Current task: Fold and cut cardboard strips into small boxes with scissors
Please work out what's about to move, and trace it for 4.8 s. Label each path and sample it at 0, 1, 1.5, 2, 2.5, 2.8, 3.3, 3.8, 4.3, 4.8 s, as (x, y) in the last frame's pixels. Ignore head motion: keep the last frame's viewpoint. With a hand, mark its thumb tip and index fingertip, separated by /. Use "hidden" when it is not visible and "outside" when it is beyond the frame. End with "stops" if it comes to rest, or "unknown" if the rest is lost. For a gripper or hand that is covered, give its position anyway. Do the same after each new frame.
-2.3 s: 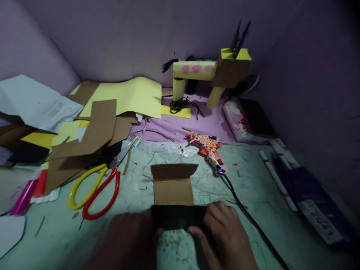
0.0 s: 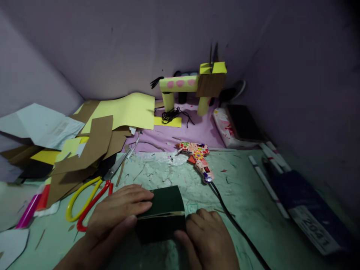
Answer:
creased brown and dark green cardboard strip: (161, 214) (163, 224) (153, 213) (176, 242) (169, 226) (170, 232) (155, 222) (154, 224) (150, 233) (141, 251)
left hand: (136, 210)/(152, 206) (141, 217)/(153, 207) (128, 199)/(136, 191) unknown
right hand: (183, 228)/(185, 242) (172, 212)/(166, 201) (209, 193)/(205, 183) (212, 196)/(173, 214) (208, 194)/(174, 208) (215, 244)/(177, 213) (191, 219)/(176, 193) (169, 243)/(173, 193) (166, 251)/(167, 196) outside/(139, 221)

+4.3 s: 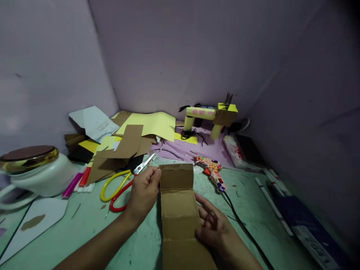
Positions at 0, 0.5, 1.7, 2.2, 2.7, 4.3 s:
creased brown and dark green cardboard strip: (179, 216) (177, 223) (188, 217) (189, 219) (191, 221) (203, 248)
left hand: (162, 169)/(162, 180) (165, 174)/(166, 183) (187, 198)/(183, 198) (188, 206)/(186, 207) (190, 209)/(184, 212) (175, 191)/(166, 197)
right hand: (193, 231)/(189, 194) (179, 230)/(172, 203) (190, 217)/(184, 199) (209, 181)/(196, 182) (207, 183)/(198, 184) (193, 183)/(180, 202)

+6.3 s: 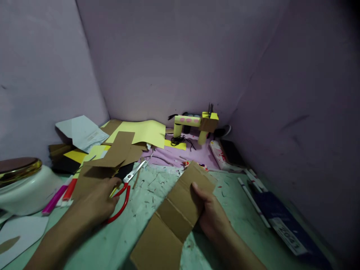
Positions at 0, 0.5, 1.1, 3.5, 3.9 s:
creased brown and dark green cardboard strip: (173, 215) (173, 209) (176, 214) (207, 173) (222, 172)
scissors with red and yellow handles: (125, 181) (126, 179) (130, 184) (154, 194) hidden
right hand: (190, 184)/(188, 180) (194, 181)/(191, 178) (189, 184)/(185, 179) (203, 182)/(201, 164) (210, 182)/(206, 169)

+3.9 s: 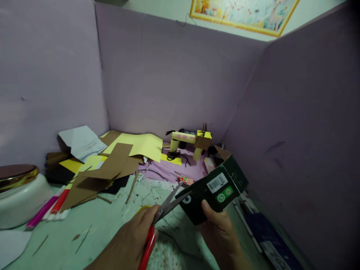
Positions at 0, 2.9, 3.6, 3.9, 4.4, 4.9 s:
creased brown and dark green cardboard strip: (214, 189) (204, 198) (204, 198) (203, 198) (198, 198) (188, 201)
scissors with red and yellow handles: hidden (161, 216) (163, 217) (163, 218) (162, 218) (127, 198)
right hand: (203, 199)/(200, 186) (183, 216)/(182, 197) (183, 219)/(179, 198) (182, 218)/(179, 198) (181, 213)/(178, 197) (180, 212)/(178, 199)

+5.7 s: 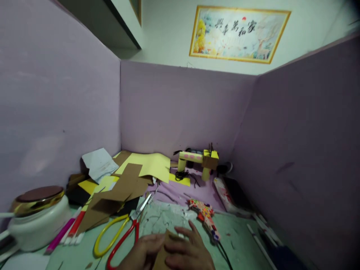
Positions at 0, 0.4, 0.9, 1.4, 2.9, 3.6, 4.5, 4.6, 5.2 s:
creased brown and dark green cardboard strip: (167, 251) (174, 248) (176, 261) outside outside outside outside outside outside
right hand: (179, 242)/(181, 235) (200, 238)/(199, 220) (200, 254)/(197, 240) (206, 262)/(200, 249) outside (196, 246)/(193, 230) (191, 253)/(186, 244) (192, 254)/(190, 256) (195, 261)/(188, 260)

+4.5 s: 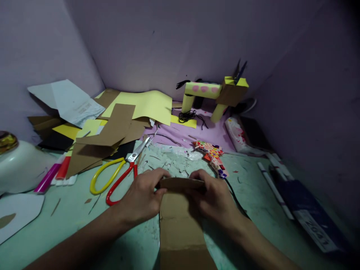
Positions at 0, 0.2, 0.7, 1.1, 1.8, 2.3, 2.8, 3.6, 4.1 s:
creased brown and dark green cardboard strip: (181, 224) (182, 225) (186, 247) (187, 248) (187, 225) (246, 262) (214, 238) (206, 245) (205, 251)
L-shaped cardboard piece: (115, 130) (115, 130) (115, 130) (115, 130) (114, 127) (164, 170) (157, 223) (122, 157) (183, 203)
left hand: (162, 187)/(170, 180) (160, 189)/(164, 192) (156, 194)/(164, 198) (155, 201)/(162, 202) (98, 148)/(110, 134) (124, 196)/(148, 184) (120, 227)/(150, 222) (108, 160)/(125, 154) (125, 234)/(167, 215)
right hand: (193, 189)/(188, 183) (194, 190)/(191, 193) (196, 194)/(189, 195) (194, 197)/(183, 195) (193, 182)/(189, 178) (230, 178)/(224, 176) (201, 172)/(196, 171) (200, 188)/(197, 187) (259, 226)/(225, 161)

